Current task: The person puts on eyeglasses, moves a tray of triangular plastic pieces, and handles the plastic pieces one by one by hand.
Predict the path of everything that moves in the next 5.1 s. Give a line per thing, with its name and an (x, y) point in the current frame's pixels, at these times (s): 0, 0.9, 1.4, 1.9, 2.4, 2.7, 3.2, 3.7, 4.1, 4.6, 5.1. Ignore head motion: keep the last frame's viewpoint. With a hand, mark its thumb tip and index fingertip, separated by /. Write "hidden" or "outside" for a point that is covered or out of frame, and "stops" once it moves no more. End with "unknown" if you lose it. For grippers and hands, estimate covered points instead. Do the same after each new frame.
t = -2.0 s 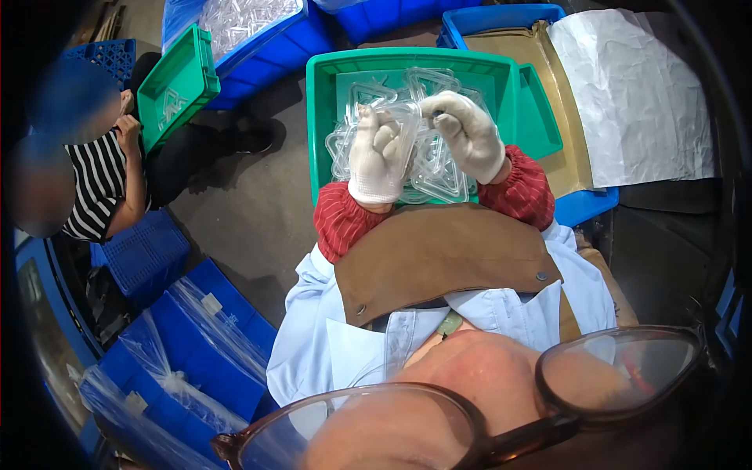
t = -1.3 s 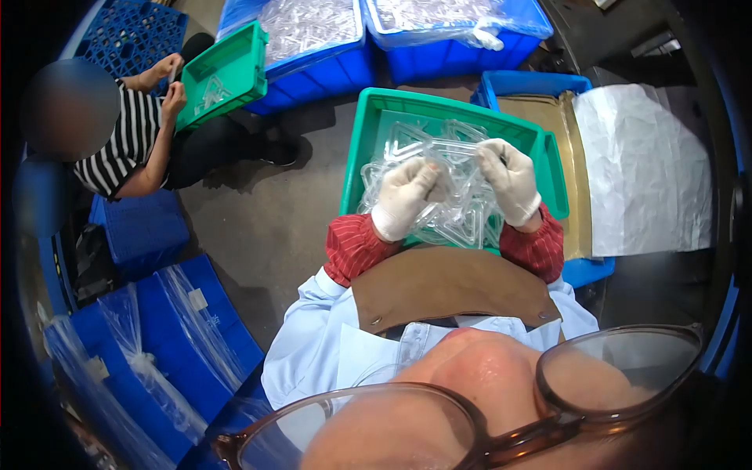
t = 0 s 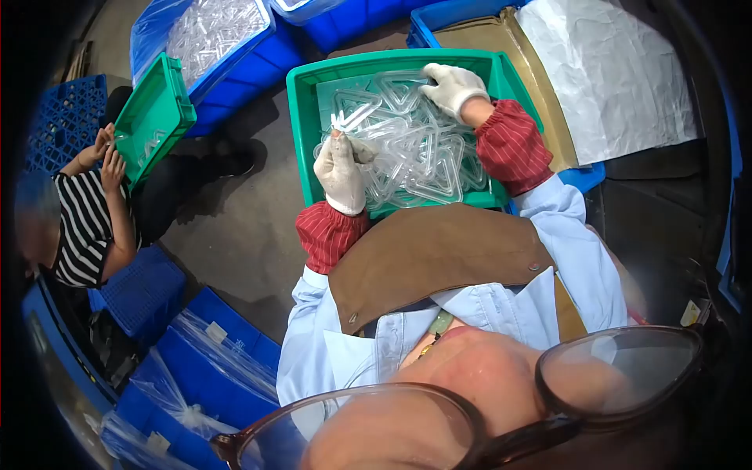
clear triangular plastic piece: hidden (393, 100) (383, 118) (365, 121) (380, 140) (390, 147) (386, 132) (379, 140) (339, 62) hidden hidden
small dark trimming knife: hidden hidden hidden (424, 120) hidden hidden hidden (423, 105) hidden hidden hidden
left hand: (335, 135)/(357, 153) (338, 144)/(360, 157) (362, 127)/(346, 109) (332, 124)/(348, 119) (339, 124)/(367, 127) (354, 124)/(378, 145) (348, 120)/(375, 135) (362, 145)/(373, 148) (369, 145)/(374, 151) (364, 145)/(371, 150) (361, 147)/(370, 149)
right hand: (422, 90)/(426, 76) (398, 96)/(404, 80) (386, 117)/(376, 124) (394, 123)/(380, 115) (402, 120)/(390, 111) (430, 90)/(414, 87) (409, 117)/(398, 105) (394, 114)/(394, 112) (318, 19)/(343, 25) (405, 111)/(403, 93) (415, 97)/(406, 86)

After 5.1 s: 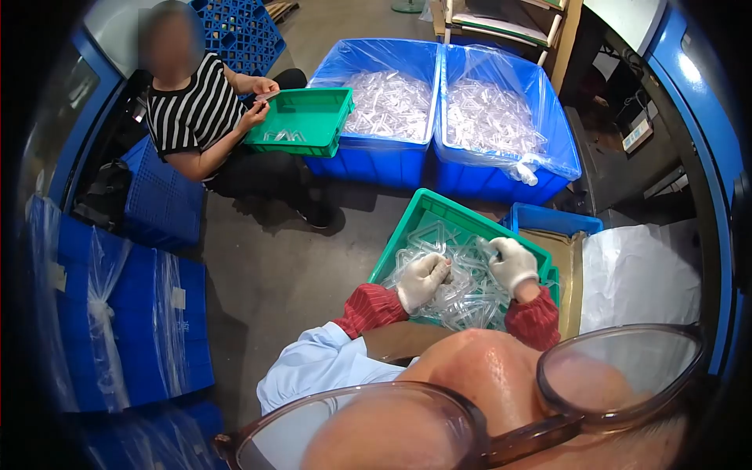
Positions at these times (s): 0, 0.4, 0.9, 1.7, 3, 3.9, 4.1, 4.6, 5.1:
clear triangular plastic piece: (482, 253) (459, 251) (453, 256) (460, 268) (467, 260) (453, 258) (455, 264) (454, 259) (465, 264)
left hand: (445, 263)/(447, 270) (449, 249)/(460, 249) (448, 256)/(454, 257) (459, 268)/(458, 264) (457, 265)/(454, 250) (442, 244)/(450, 251) (447, 249)/(452, 260) (440, 243)/(447, 254) (458, 257)/(463, 258)
right hand: (493, 256)/(492, 247) (486, 274)/(476, 262) (481, 257)/(480, 245) (469, 264)/(465, 255) (470, 267)/(467, 264) (477, 269)/(471, 255) (476, 270)/(471, 255) (480, 268)/(475, 259) (492, 260)/(488, 249)

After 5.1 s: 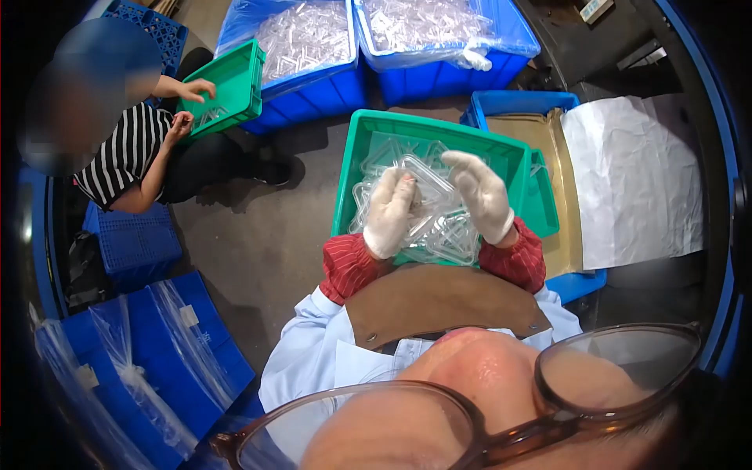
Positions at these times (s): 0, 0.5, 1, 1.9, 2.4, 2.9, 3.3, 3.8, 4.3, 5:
clear triangular plastic piece: (423, 188) (413, 177) (437, 58) hidden hidden hidden hidden hidden hidden hidden
clear triangular plastic piece: hidden hidden hidden (434, 181) (427, 168) (415, 169) (401, 163) (402, 168) (415, 192) (411, 197)
small dark trimming knife: hidden (458, 184) (490, 118) hidden hidden hidden (474, 191) hidden hidden hidden
left hand: (412, 183)/(419, 182) (402, 178)/(405, 190) (384, 170)/(398, 186) (387, 173)/(399, 183) (393, 183)/(396, 167) (396, 184)/(398, 174) (387, 177)/(392, 167) (384, 182)/(390, 172) (397, 195)/(403, 192) (418, 204)/(408, 179)
right hand: (452, 177)/(445, 163) (432, 183)/(433, 179) (474, 72)/(468, 70) (437, 181)/(438, 170) (436, 164)/(437, 157) (442, 165)/(440, 151) (512, 139)/(495, 135) (441, 177)/(436, 168) (456, 199)/(451, 186) (530, 245)/(529, 229)

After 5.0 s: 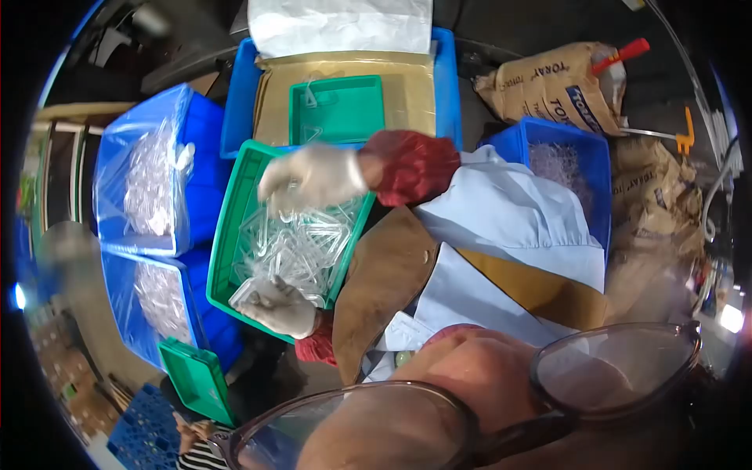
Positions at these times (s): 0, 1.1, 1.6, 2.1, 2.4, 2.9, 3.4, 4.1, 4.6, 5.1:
clear triangular plastic piece: (254, 294) (236, 293) (237, 314) (238, 304) (240, 299) (231, 295) hidden hidden hidden hidden
clear triangular plastic piece: hidden hidden hidden hidden hidden hidden hidden (249, 241) (222, 284) (238, 311)
left hand: (262, 285)/(236, 296) (234, 309)/(240, 299) (232, 331)/(234, 316) (231, 316)/(231, 296) (232, 310)/(235, 289) (227, 312)/(231, 294) (247, 321)/(269, 317) (243, 325)/(259, 315) (232, 311)/(227, 294) (229, 321)/(236, 307)
right hand: (274, 214)/(271, 200) (404, 76)/(405, 69) (216, 269)/(205, 271) (237, 291)/(226, 294) (235, 288)/(224, 291) (229, 280)/(224, 279) (262, 287)/(263, 281) (261, 235)/(251, 232) (224, 270)/(223, 267) (226, 283)/(230, 281)

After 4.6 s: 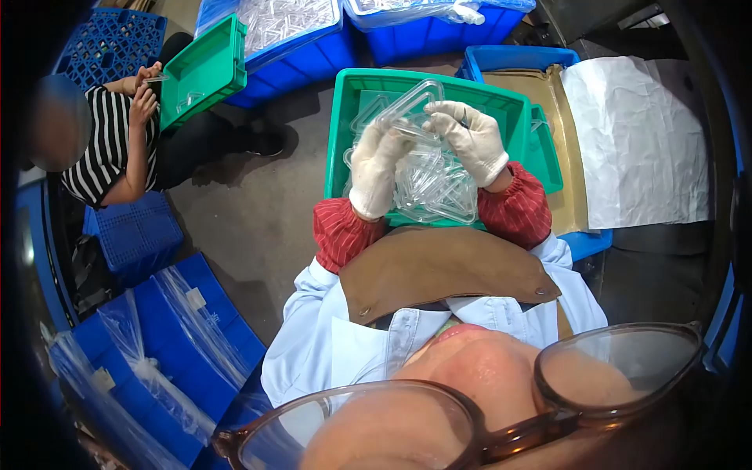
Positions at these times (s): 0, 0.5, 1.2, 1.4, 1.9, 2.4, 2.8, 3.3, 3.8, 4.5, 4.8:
clear triangular plastic piece: (414, 110) (389, 139) (396, 149) (395, 150) (381, 131) (380, 134) (378, 136) (374, 137) (408, 160) (408, 127) (413, 125)
left hand: (389, 132)/(391, 113) (364, 125)/(385, 131) (378, 133)/(396, 136) (388, 145)/(404, 146) (356, 122)/(375, 138) (354, 123)/(372, 127) (350, 124)/(366, 128) (345, 122)/(363, 147) (393, 143)/(409, 159) (389, 124)/(400, 144) (398, 121)/(406, 147)
right hand: (438, 116)/(430, 109) (444, 133)/(425, 124) (428, 149)/(419, 139) (430, 143)/(420, 133) (422, 125)/(412, 108) (402, 137)/(404, 118) (402, 134)/(409, 123) (411, 139)/(399, 131) (436, 112)/(423, 106) (427, 115)/(425, 112) (431, 111)/(428, 111)

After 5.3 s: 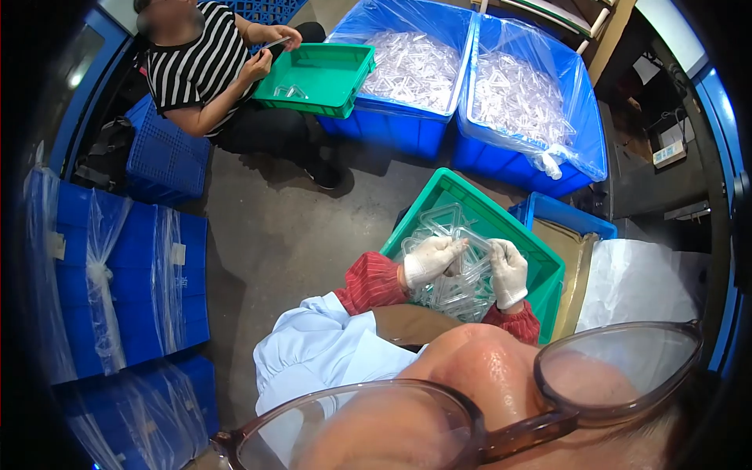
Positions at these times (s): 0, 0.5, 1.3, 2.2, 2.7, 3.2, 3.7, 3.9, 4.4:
large green plastic tray: (470, 254) (470, 254) (470, 254) (470, 254) (470, 254) (470, 254) (470, 254) (467, 272) (448, 246)
clear triangular plastic piece: (472, 251) (520, 246) (518, 314) (469, 256) (454, 240) (460, 241) (466, 253) (526, 248) (466, 250)
left hand: (464, 242)/(460, 263) (382, 198)/(404, 156) (375, 194)/(401, 177) (455, 259)/(462, 255) (447, 235)/(456, 238) (447, 238)/(457, 239) (446, 250)/(448, 249) (428, 228)/(422, 208) (399, 237)/(395, 219)
right hand: (492, 246)/(489, 244) (553, 242)/(542, 238) (564, 289)/(560, 283) (489, 263)/(492, 248) (474, 259)/(482, 244) (479, 260)/(487, 254) (490, 269)/(493, 265) (541, 273)/(539, 273) (492, 257)/(490, 264)

